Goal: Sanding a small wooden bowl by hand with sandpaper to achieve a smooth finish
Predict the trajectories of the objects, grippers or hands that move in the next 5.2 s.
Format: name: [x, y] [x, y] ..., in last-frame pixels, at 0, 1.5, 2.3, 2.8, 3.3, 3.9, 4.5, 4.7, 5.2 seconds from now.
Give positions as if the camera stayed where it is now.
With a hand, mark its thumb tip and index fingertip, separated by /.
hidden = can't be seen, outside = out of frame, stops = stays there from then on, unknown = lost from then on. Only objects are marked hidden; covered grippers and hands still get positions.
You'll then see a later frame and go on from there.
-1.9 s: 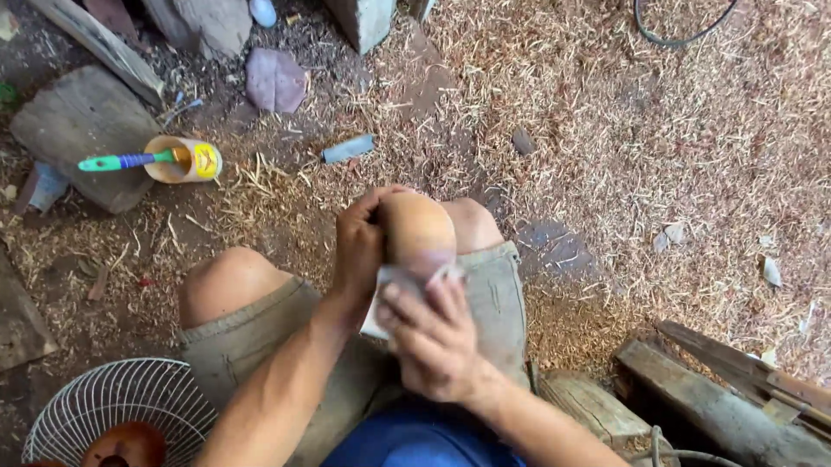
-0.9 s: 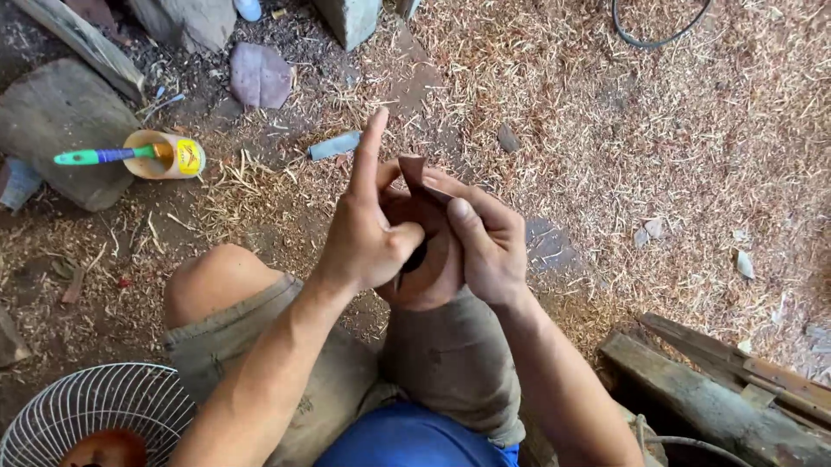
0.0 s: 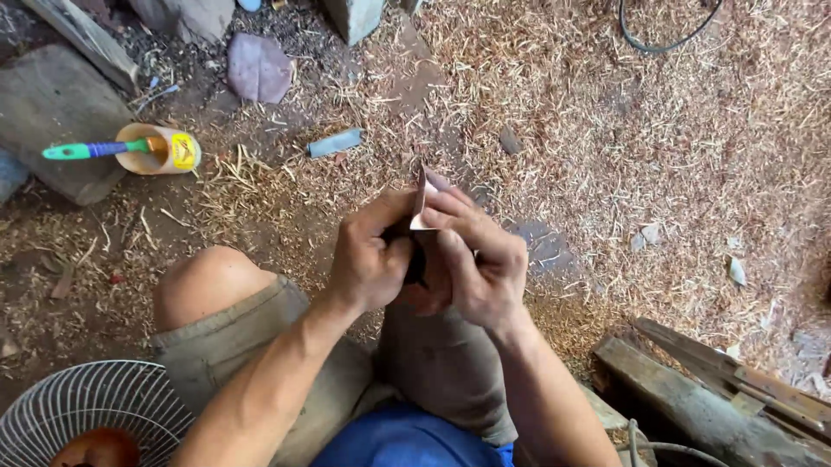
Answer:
small round wooden bowl: [423, 266] [416, 266] [409, 258] [427, 230] [440, 246] [424, 232] [422, 222] [429, 225] [419, 246]
white-backed sandpaper piece: [425, 201] [423, 193] [412, 201] [428, 285] [427, 313] [440, 260] [430, 259] [427, 280] [419, 333]
left hand: [411, 233]/[430, 198] [399, 225]/[407, 200] [398, 223]/[404, 205] [401, 242]/[417, 201] [405, 242]/[426, 203] [403, 239]/[423, 199] [397, 237]/[419, 194] [398, 234]/[419, 195] [384, 229]/[405, 188]
right hand: [439, 251]/[421, 222] [440, 250]/[419, 209] [415, 262]/[400, 246] [427, 332]/[414, 308] [440, 344]/[424, 312] [440, 313]/[429, 282] [440, 309]/[424, 281] [442, 324]/[428, 282] [449, 360]/[433, 327]

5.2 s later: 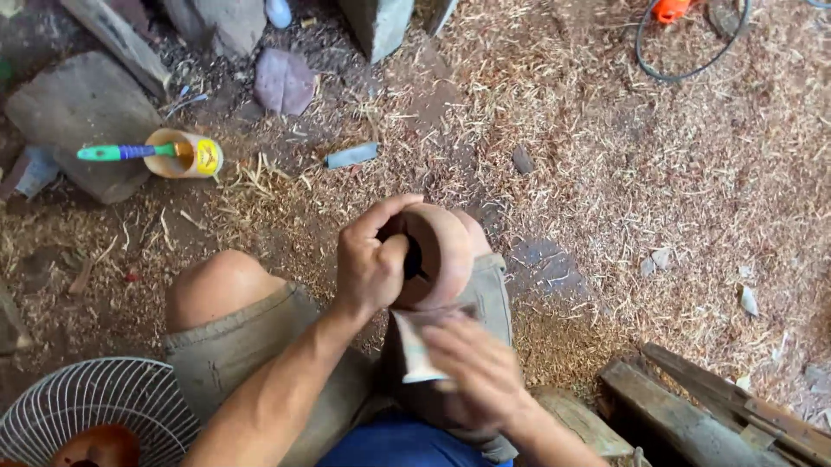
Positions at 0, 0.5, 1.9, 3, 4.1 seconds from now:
small round wooden bowl: [431, 256] [426, 275] [405, 273] [437, 278] [452, 274]
white-backed sandpaper piece: [426, 342] [521, 293] [480, 218] [480, 213] [455, 328]
left hand: [398, 237]/[421, 198] [402, 260]/[429, 228] [408, 219]/[417, 199] [436, 255]/[452, 218] [423, 272]/[460, 235]
right hand: [455, 371]/[440, 337] [513, 296]/[513, 266] [451, 265]/[438, 242] [480, 275]/[459, 242] [443, 382]/[426, 349]

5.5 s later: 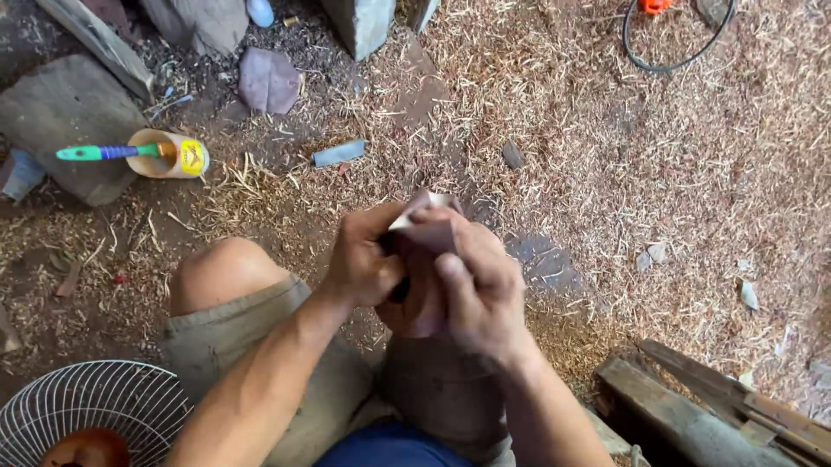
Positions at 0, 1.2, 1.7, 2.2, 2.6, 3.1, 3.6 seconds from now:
small round wooden bowl: [415, 288] [412, 286] [406, 252] [403, 251] [405, 269] [420, 282] [388, 252]
white-backed sandpaper piece: [423, 223] [416, 218] [427, 254] [370, 343] [520, 319] [486, 246] [432, 240]
left hand: [407, 251]/[431, 227] [401, 261]/[420, 212] [401, 241]/[410, 214] [373, 234]/[395, 195] [367, 234]/[385, 202] [394, 266]/[425, 209] [368, 239]/[380, 195]
right hand: [443, 286]/[411, 244] [439, 275]/[411, 248] [420, 316]/[403, 293] [397, 387]/[374, 362] [504, 319]/[502, 292] [465, 294]/[446, 216] [430, 267]/[410, 222]

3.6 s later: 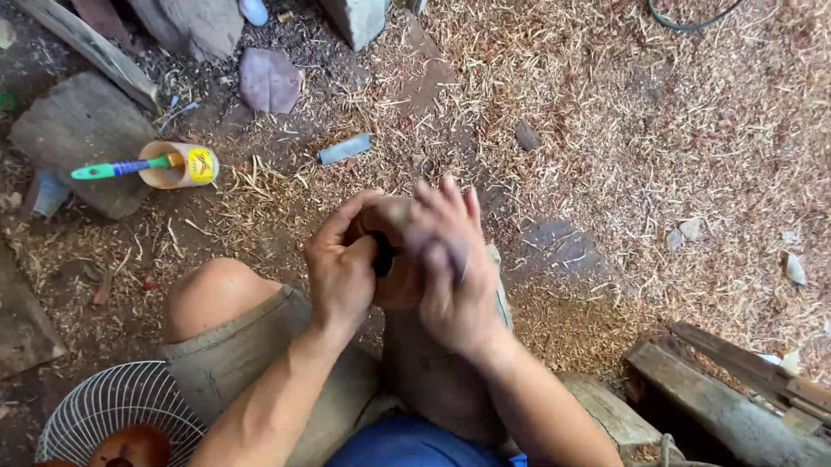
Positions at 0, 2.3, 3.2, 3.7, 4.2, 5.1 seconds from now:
small round wooden bowl: [395, 254] [434, 313] [456, 258] [467, 234] [460, 267] [554, 314]
white-backed sandpaper piece: [435, 244] [614, 179] [308, 68] [287, 154] stops
left hand: [373, 242]/[383, 196] [411, 304]/[429, 255] [165, 127]/[145, 101] unknown
right hand: [434, 273]/[412, 226] [553, 221]/[522, 192] [493, 137]/[488, 116] [514, 221]/[514, 184] [430, 316]/[497, 222] [551, 359]/[559, 350]

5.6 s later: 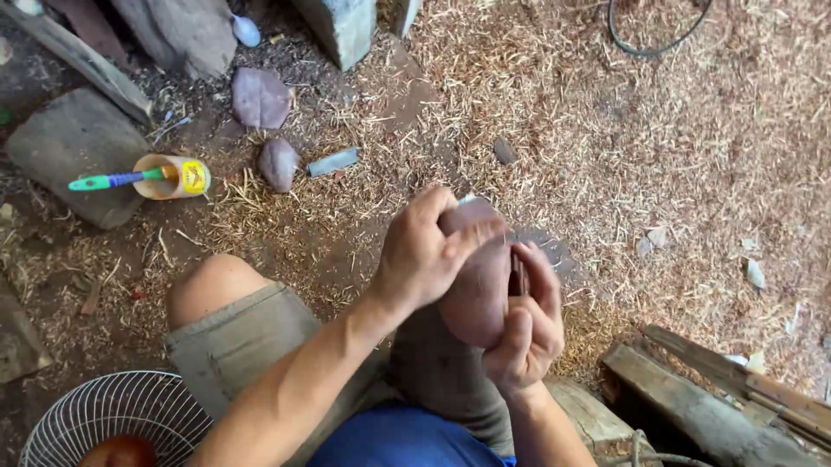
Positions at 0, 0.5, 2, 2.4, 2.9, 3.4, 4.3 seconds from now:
small round wooden bowl: [478, 285] [482, 248] [499, 285] [511, 273] [492, 265] [496, 275] [487, 306]
folded brown sandpaper piece: [470, 215] [463, 279] [484, 209] [509, 273] [486, 308] [497, 283] [513, 241]
left hand: [498, 243]/[449, 245] [491, 263]/[465, 215] [496, 219]/[495, 190] [519, 311]/[521, 261] [515, 405]/[539, 382] [518, 351]/[539, 323] [485, 261]/[502, 264]
right hand: [521, 317]/[492, 319] [502, 283]/[490, 303] [544, 301]/[510, 305] [540, 290]/[511, 268] [546, 285]/[540, 239] [537, 299]/[529, 276] [531, 310]/[504, 325]

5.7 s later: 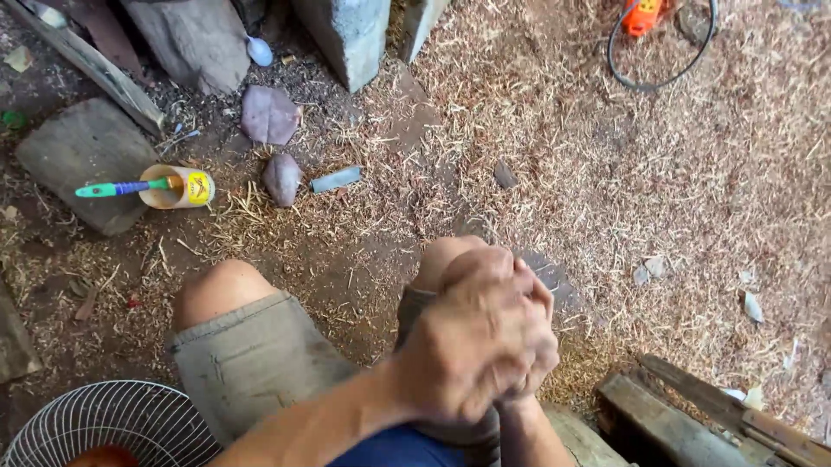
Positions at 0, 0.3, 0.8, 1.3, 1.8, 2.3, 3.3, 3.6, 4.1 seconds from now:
small round wooden bowl: [478, 279] [483, 278] [490, 284] [496, 312] [505, 310] [508, 313] [486, 324] [479, 327] [490, 300]
left hand: [523, 347]/[541, 320] [519, 375]/[542, 335] [533, 358]/[553, 338] [522, 283]/[546, 258] [525, 286]/[542, 270] [513, 327]/[534, 280] [495, 285]/[516, 260] [499, 284]/[515, 274] [526, 354]/[551, 316]
right hand: [502, 308]/[507, 304] [540, 325]/[509, 321] [519, 320]/[530, 312] [536, 322]/[505, 316] [551, 308]/[527, 273] [536, 314]/[512, 300] [511, 327]/[490, 323] [515, 328]/[489, 335] [528, 318]/[508, 325]

